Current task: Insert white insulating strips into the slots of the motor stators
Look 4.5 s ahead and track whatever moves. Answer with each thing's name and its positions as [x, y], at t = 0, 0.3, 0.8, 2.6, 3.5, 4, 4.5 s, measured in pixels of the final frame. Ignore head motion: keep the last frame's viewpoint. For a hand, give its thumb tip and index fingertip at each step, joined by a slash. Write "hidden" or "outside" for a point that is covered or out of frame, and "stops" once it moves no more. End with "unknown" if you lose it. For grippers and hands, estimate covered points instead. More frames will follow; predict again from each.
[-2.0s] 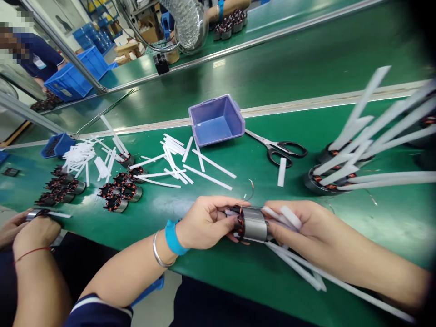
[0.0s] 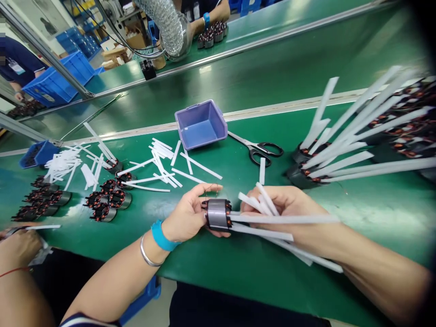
motor stator with copper windings: [217, 214] [220, 213] [236, 215] [239, 229] [242, 228] [231, 233] [196, 192]
bunch of white insulating strips: [262, 202] [260, 200] [260, 197] [258, 211] [260, 206] [266, 209] [314, 198]
left hand: [227, 220]/[223, 191] [227, 218]/[226, 187] [228, 218]/[232, 197] [233, 239]/[238, 221] [221, 227]/[241, 220] [223, 231]/[228, 229] [197, 189]/[203, 181]
right hand: [240, 219]/[256, 221] [239, 218]/[242, 213] [234, 217]/[249, 215] [237, 226]/[249, 230] [238, 223]/[240, 223] [236, 228]/[253, 233] [271, 210]/[283, 209]

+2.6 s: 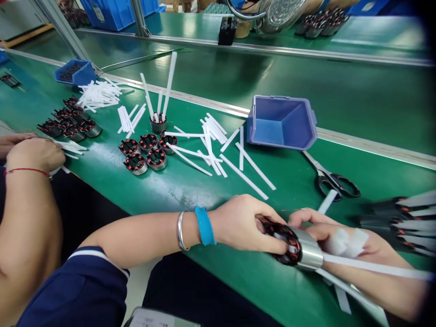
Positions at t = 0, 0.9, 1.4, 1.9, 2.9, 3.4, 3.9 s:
motor stator with copper windings: [298, 247] [302, 247] [293, 248] [299, 194] [315, 234] [293, 233] [296, 238]
bunch of white insulating strips: [346, 243] [347, 239] [368, 248] outside [356, 232] [338, 228] [336, 232]
left hand: [289, 254]/[293, 237] [276, 235]/[303, 239] [282, 241]/[290, 243] [285, 187]/[280, 180] [298, 237]/[299, 214] [301, 237]/[285, 222] [283, 232]/[274, 228]
right hand: [305, 245]/[308, 253] [299, 240]/[298, 241] [310, 248]/[320, 259] [370, 250]/[366, 253] [310, 236]/[314, 240] [288, 236]/[297, 232] [289, 239]/[285, 227]

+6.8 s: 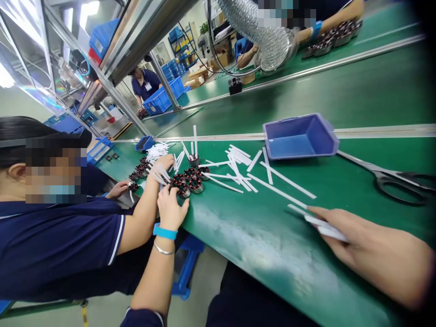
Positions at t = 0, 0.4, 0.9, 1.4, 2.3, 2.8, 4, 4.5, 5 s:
motor stator with copper windings: [178, 193] [209, 221] [343, 218] [360, 231] [364, 243] [338, 225] [286, 173] [312, 198] [352, 224]
bunch of white insulating strips: [324, 226] [346, 240] [412, 222] [425, 226] [434, 238] hidden [352, 240] outside outside
left hand: [185, 200]/[180, 192] [225, 225]/[213, 223] [361, 190]/[339, 209] [355, 239]/[366, 214] [337, 234]/[356, 234] [335, 227]/[346, 218] [290, 175]/[283, 170] [331, 199]/[316, 191] [341, 226]/[358, 211]
right hand: [321, 230]/[307, 218] [314, 237]/[306, 238] [373, 219]/[364, 227] [366, 227]/[378, 230] [354, 233]/[393, 251] unknown

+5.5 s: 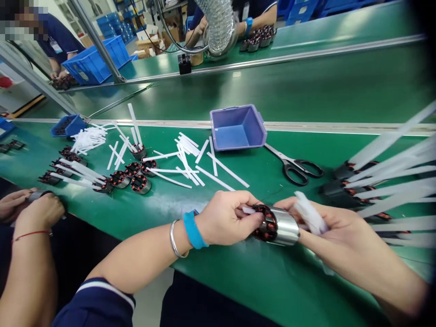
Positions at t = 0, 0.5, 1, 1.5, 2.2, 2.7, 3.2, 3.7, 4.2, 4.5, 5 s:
motor stator with copper windings: [279, 226] [270, 221] [267, 223] [280, 237] [283, 245] [261, 218] [278, 219] [276, 209] [278, 223] [279, 228] [280, 231]
bunch of white insulating strips: [311, 216] [338, 215] [320, 218] [314, 226] [315, 222] [342, 219] [328, 216] [324, 206] [302, 212] [302, 216] [315, 218]
left hand: [262, 221]/[264, 215] [266, 224]/[269, 208] [255, 222]/[268, 207] [263, 230]/[280, 218] [267, 238]/[284, 230] [266, 225]/[263, 204] [273, 231]/[276, 202] [265, 227]/[273, 194] [262, 223]/[273, 213] [263, 227]/[265, 221] [261, 231]/[270, 213]
right hand: [277, 224]/[280, 226] [298, 205]/[303, 224] [295, 223]/[287, 223] [281, 224]/[290, 241] [284, 231]/[286, 240] [312, 216]/[314, 232] [292, 216]/[294, 219] [287, 208]/[285, 204] [275, 227]/[272, 215] [276, 229]/[270, 222] [281, 221]/[282, 226]

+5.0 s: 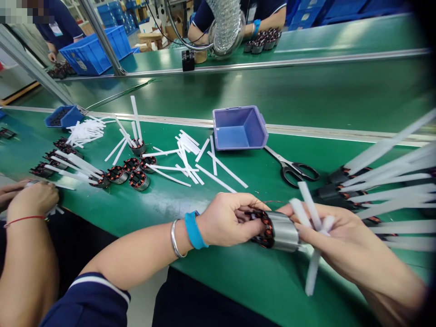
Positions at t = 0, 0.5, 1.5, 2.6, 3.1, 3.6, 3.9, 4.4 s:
motor stator with copper windings: [278, 231] [258, 207] [275, 230] [260, 221] [259, 215] [264, 214] [281, 221] [274, 224]
bunch of white insulating strips: [313, 220] [343, 221] [315, 226] [424, 237] [388, 233] [383, 229] [343, 230] [330, 232]
left hand: [260, 231]/[269, 213] [265, 209]/[269, 200] [264, 226]/[266, 219] [276, 227]/[270, 214] [273, 220]/[275, 209] [260, 220]/[281, 206] [275, 236]/[289, 206] [257, 226]/[274, 212]
right hand: [280, 221]/[280, 226] [332, 221]/[335, 251] [282, 222]/[286, 238] [355, 203]/[318, 205] [320, 210]/[317, 219] [314, 207]/[313, 214] [289, 208]/[293, 211] [279, 228]/[277, 221]

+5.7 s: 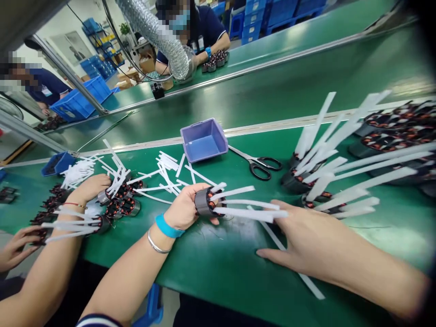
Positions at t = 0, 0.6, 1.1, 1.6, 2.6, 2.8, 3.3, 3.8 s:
motor stator with copper windings: [206, 203] [226, 217] [242, 226] [248, 228] [213, 212] [226, 231] [319, 226] hidden
long white insulating strip: hidden [270, 219] [273, 212] [266, 210] [295, 209] [313, 240] hidden hidden
left hand: [223, 201]/[216, 200] [235, 224]/[237, 207] [238, 232]/[247, 211] [234, 226]/[236, 222] [217, 226]/[229, 210] [246, 241]/[238, 233] [246, 233]/[242, 211] [228, 219]/[225, 199]

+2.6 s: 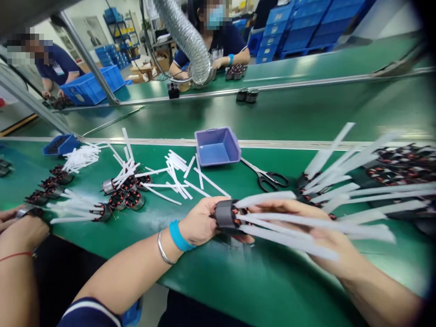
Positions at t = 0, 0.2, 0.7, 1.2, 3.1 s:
motor stator with copper windings: [227, 215] [240, 235] [326, 244] hidden hidden
long white insulating strip: [317, 223] [331, 255] hidden hidden hidden
left hand: [238, 229]/[243, 216] [263, 248]/[248, 239] [253, 241]/[248, 219] [239, 225]/[236, 205] [108, 196]/[105, 190]
right hand: [272, 221]/[254, 207] [247, 264]/[246, 231] [326, 250]/[331, 238] unknown

